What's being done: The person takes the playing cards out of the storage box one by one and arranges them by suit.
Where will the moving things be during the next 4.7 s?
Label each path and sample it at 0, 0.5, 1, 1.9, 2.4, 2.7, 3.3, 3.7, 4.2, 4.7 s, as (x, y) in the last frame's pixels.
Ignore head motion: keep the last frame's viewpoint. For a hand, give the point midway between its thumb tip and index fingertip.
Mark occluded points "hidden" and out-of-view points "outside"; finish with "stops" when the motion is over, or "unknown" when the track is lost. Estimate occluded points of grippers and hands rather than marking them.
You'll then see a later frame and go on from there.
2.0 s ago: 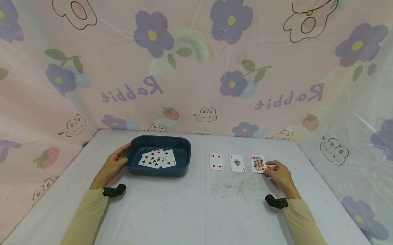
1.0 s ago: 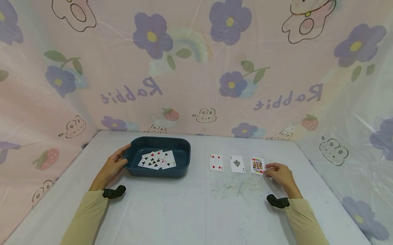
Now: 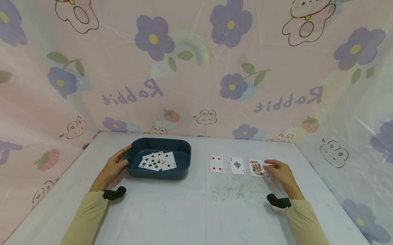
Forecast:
right hand: (267, 166) (257, 154) (239, 149) (199, 143) (184, 140) (176, 143) (163, 149) (158, 154) (158, 159) (160, 161)

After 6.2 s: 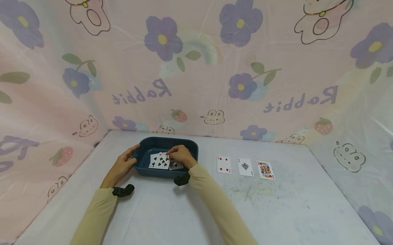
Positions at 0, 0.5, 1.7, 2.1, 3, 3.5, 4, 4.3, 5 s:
seven of clubs card: (161, 161) (162, 157) (181, 143) (206, 139) (253, 144) (282, 153) (286, 165) (286, 170) (286, 172)
right hand: (169, 157) (171, 155) (188, 146) (214, 144) (263, 149) (292, 158) (296, 170) (298, 175) (298, 176)

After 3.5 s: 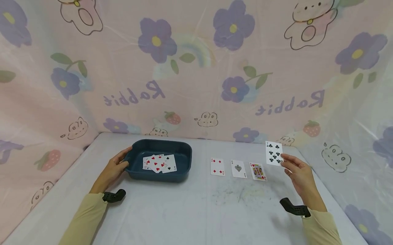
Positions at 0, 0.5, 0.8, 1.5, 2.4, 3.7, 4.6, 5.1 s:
seven of clubs card: (274, 154) (278, 166) (278, 171) (278, 173) stops
right hand: (284, 159) (287, 170) (290, 176) (290, 177) (292, 167) (222, 133) (163, 155) (160, 164)

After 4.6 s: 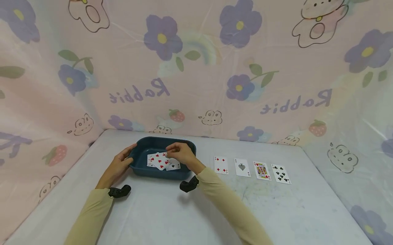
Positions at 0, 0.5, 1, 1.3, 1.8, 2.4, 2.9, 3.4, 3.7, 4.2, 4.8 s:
five of hearts card: (161, 161) (160, 161) (158, 161) (157, 161) (156, 159) (165, 150) (182, 143) (207, 148) (229, 156) (261, 175) (271, 191)
right hand: (167, 153) (164, 161) (166, 162) (165, 160) (164, 158) (172, 152) (190, 148) (216, 153) (238, 162) (270, 182) (280, 197)

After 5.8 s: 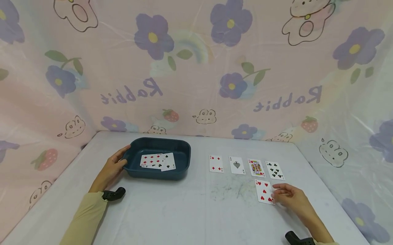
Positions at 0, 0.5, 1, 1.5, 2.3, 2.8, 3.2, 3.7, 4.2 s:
right hand: (276, 192) (260, 170) (229, 159) (197, 142) (166, 139) (158, 145) (157, 151) (159, 154) (156, 157)

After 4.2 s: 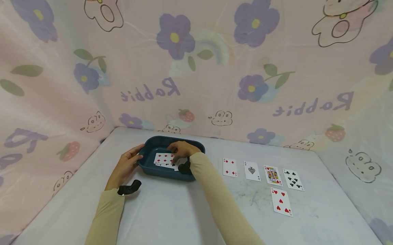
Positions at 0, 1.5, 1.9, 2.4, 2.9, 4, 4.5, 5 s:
six of diamonds card: (165, 159) (163, 162) (163, 162) (164, 157) (170, 147) (208, 144) (224, 152) (233, 173)
right hand: (170, 156) (173, 162) (173, 158) (175, 155) (178, 151) (215, 149) (232, 159) (242, 181)

